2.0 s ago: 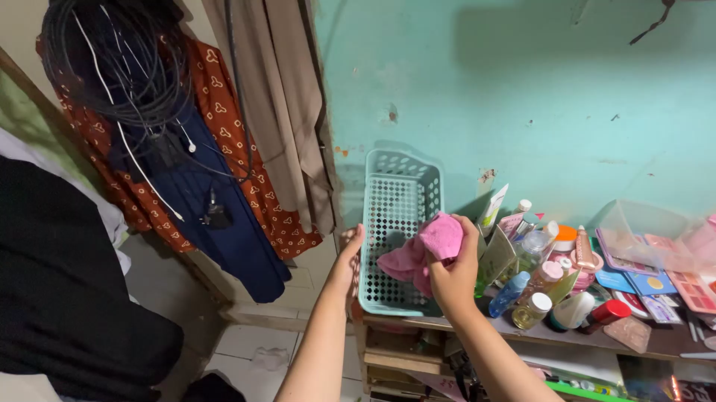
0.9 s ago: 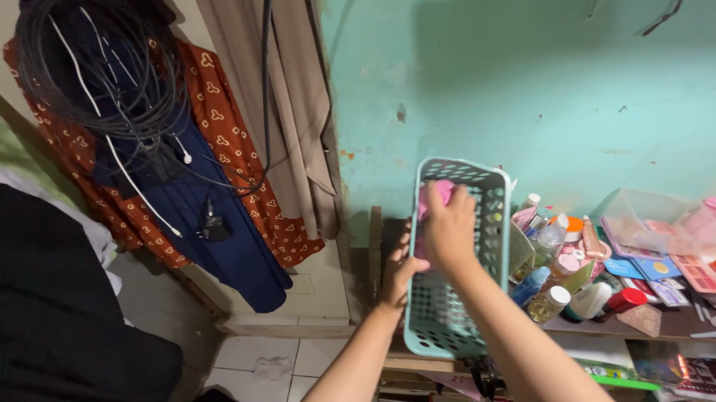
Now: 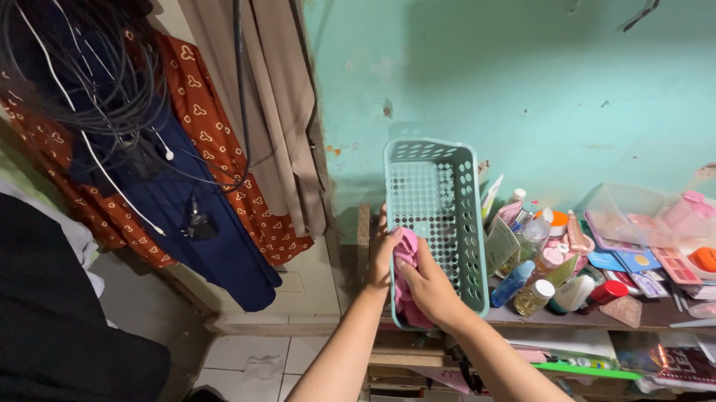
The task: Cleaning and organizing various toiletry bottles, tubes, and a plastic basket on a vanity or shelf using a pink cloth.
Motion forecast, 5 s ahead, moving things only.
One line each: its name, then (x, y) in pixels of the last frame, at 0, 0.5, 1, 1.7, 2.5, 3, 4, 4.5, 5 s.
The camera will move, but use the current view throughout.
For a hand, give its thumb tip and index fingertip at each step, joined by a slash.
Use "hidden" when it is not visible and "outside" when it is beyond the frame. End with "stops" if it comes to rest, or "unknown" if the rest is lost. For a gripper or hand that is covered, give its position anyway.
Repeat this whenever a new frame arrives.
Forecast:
teal perforated plastic basket: (434, 232) (466, 254) (458, 251) (429, 219) (416, 216) (454, 250) (453, 241) (421, 212) (418, 211)
pink cloth: (407, 274) (440, 214) (425, 207) (406, 290) (422, 274) (453, 233) (453, 191) (471, 226) (431, 233)
left hand: (397, 231)/(395, 200) (438, 253)/(430, 208) (418, 243)/(431, 231) (395, 227)/(387, 188) (388, 227)/(380, 192) (417, 253)/(415, 214) (428, 248)/(417, 205) (398, 216)/(379, 180) (386, 207)/(376, 183)
right hand: (399, 262)/(400, 239) (438, 192)/(437, 186) (425, 191)/(425, 173) (418, 289)/(411, 279) (443, 271)/(447, 267) (466, 194)/(472, 185) (457, 166)/(451, 153) (474, 204)/(473, 183) (408, 239)/(411, 208)

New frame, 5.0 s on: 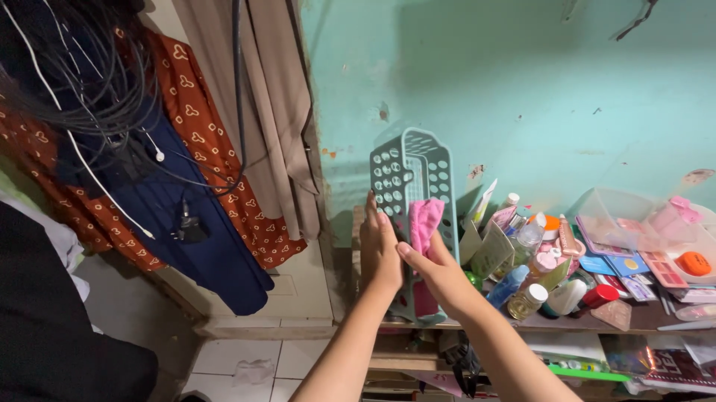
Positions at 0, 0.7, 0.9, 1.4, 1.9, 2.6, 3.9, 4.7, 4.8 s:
teal perforated plastic basket: (413, 218) (410, 224) (398, 220) (430, 258) (396, 220) (436, 264) (455, 165) (337, 226) (335, 228)
pink cloth: (425, 240) (481, 211) (500, 220) (489, 192) (431, 264) (471, 214) (480, 248) (401, 283) (399, 286)
left hand: (380, 213)/(371, 189) (363, 226)/(372, 230) (352, 220)/(362, 227) (379, 225)/(392, 233) (342, 215)/(354, 206) (385, 229)/(400, 239) (389, 189)/(385, 202) (370, 245)/(359, 239) (368, 247)/(357, 242)
right hand: (403, 246)/(406, 214) (466, 223)/(462, 210) (496, 223)/(507, 204) (475, 215)/(482, 189) (432, 300)/(424, 258) (439, 197)/(422, 158) (492, 174)/(486, 147) (402, 309)/(396, 284) (395, 317)/(387, 289)

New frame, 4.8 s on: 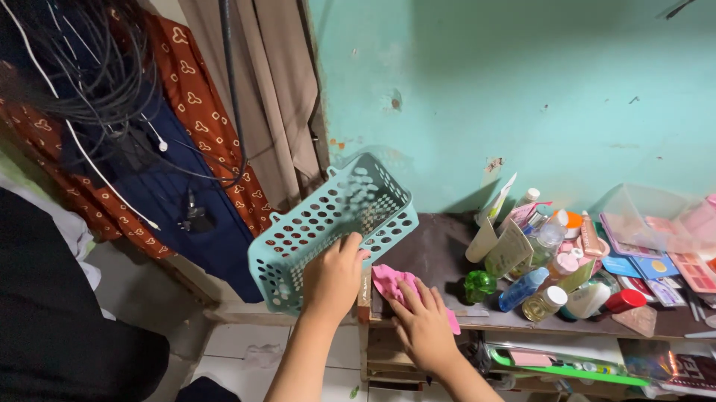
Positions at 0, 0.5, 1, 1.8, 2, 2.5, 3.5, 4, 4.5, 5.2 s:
teal perforated plastic basket: (333, 231) (334, 234) (340, 234) (333, 235) (336, 236) (335, 231) (343, 225) (382, 216) (416, 219) (405, 226)
pink cloth: (403, 289) (422, 276) (394, 286) (428, 269) (412, 285) (391, 287) (414, 298) (422, 305) (460, 327) (495, 329)
left hand: (369, 252)/(357, 246) (364, 250)/(353, 242) (370, 246)/(362, 239) (364, 251)/(354, 239) (367, 252)/(358, 240) (362, 243)/(351, 232) (369, 244)/(360, 232) (397, 262)/(396, 252) (417, 263)/(431, 260) (424, 283)/(440, 271)
right hand: (399, 322)/(391, 292) (402, 254)/(396, 235) (388, 307)/(375, 283) (418, 246)/(417, 228) (396, 252)/(392, 238) (387, 308)/(373, 282) (389, 263)/(384, 249) (397, 300)/(392, 280) (521, 286)/(489, 266) (503, 255)/(499, 265)

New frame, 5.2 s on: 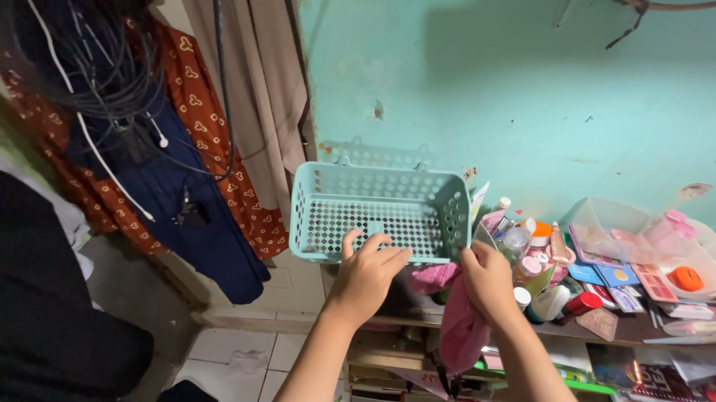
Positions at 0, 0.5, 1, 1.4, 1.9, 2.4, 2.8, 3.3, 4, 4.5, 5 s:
teal perforated plastic basket: (380, 214) (392, 248) (405, 240) (391, 228) (386, 255) (384, 258) stops
pink cloth: (459, 315) (504, 277) (475, 288) (440, 343) (427, 359) (422, 371) (452, 380) (503, 372) (562, 384) (542, 397) (499, 358)
left hand: (393, 262)/(407, 253) (333, 258)/(309, 219) (345, 258)/(337, 270) (347, 252)/(342, 257) (352, 269)/(347, 274) (349, 273)/(344, 281) (357, 277)/(338, 288) (503, 361)/(488, 319) (563, 334)/(556, 330) (513, 302)/(505, 290) (461, 295)/(463, 282)
right hand: (467, 248)/(465, 258) (481, 215)/(479, 214) (452, 223)/(464, 207) (422, 291)/(433, 279) (420, 304)/(428, 296) (420, 305)/(431, 307) (468, 346)/(468, 313) (507, 349)/(509, 311) (588, 354)/(554, 347) (516, 396)/(505, 372) (515, 331)/(489, 323)

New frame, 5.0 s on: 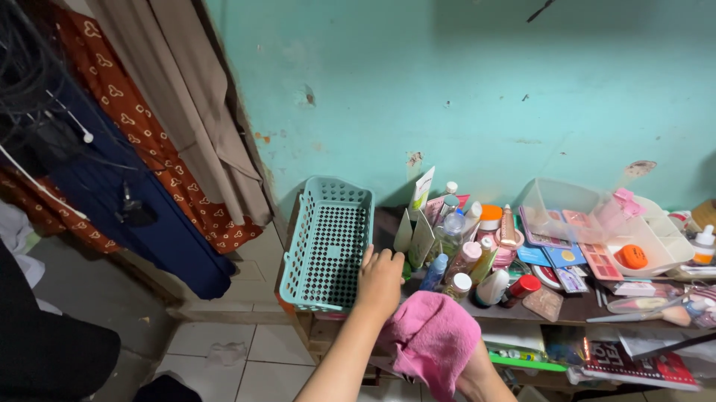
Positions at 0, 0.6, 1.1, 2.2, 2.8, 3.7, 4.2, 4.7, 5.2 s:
pink cloth: (431, 337) (406, 320) (408, 293) (411, 276) (405, 294) (410, 251) (395, 259) (392, 268) (387, 276)
small green bottle: (404, 269) (391, 255) (393, 258) (392, 224) (400, 231) (384, 239) (377, 243) stops
left hand: (399, 277)/(401, 264) (399, 258)/(385, 247) (393, 261)/(390, 251) (399, 238)/(389, 210) (416, 247)/(396, 206) (374, 249)/(379, 235) (356, 237)/(364, 237) (360, 245)/(355, 256) (354, 235)/(366, 239)
right hand: (447, 311)/(424, 303) (426, 290)/(409, 285) (415, 260)/(404, 257) (414, 241)/(399, 230) (414, 246)/(393, 248) (390, 238)/(391, 240) (393, 246)/(382, 241) (383, 248)/(387, 252) (382, 263)/(370, 252)

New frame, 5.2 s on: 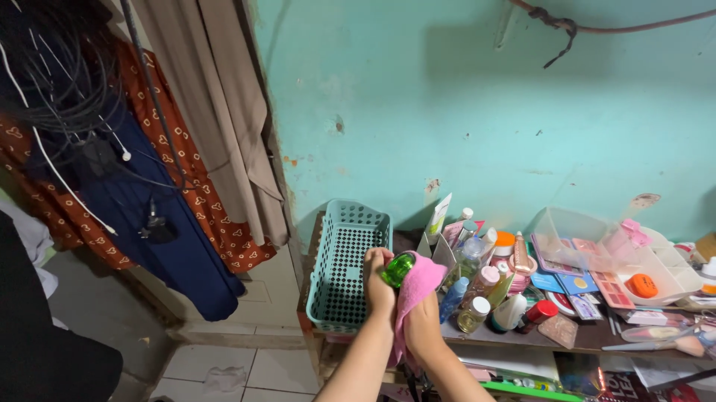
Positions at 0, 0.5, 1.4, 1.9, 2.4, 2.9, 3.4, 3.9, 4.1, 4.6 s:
pink cloth: (416, 293) (429, 291) (404, 294) (374, 266) (373, 264) (380, 274) (417, 330) (466, 368) (485, 385) (474, 358)
small green bottle: (398, 269) (416, 265) (350, 233) (348, 224) (352, 221) (346, 221) (340, 222) stops
blue bottle: (453, 298) (453, 298) (453, 298) (453, 298) (453, 298) (453, 298) (453, 298) (457, 290) (455, 292) (439, 291)
left hand: (379, 254)/(390, 259) (417, 271)/(412, 243) (357, 236)/(343, 221) (345, 227)/(341, 209) (337, 217)/(337, 217) (340, 216)/(344, 214) (395, 260)/(403, 252) (463, 299)/(449, 295) (487, 304)/(457, 302) (468, 301)/(450, 302)
right hand: (412, 280)/(399, 269) (434, 259)/(422, 264) (385, 257)/(397, 240) (353, 227)/(355, 216) (357, 232)/(352, 209) (346, 245)/(353, 222) (405, 295)/(398, 272) (466, 336)/(456, 314) (470, 348)/(467, 319) (486, 323)/(476, 324)

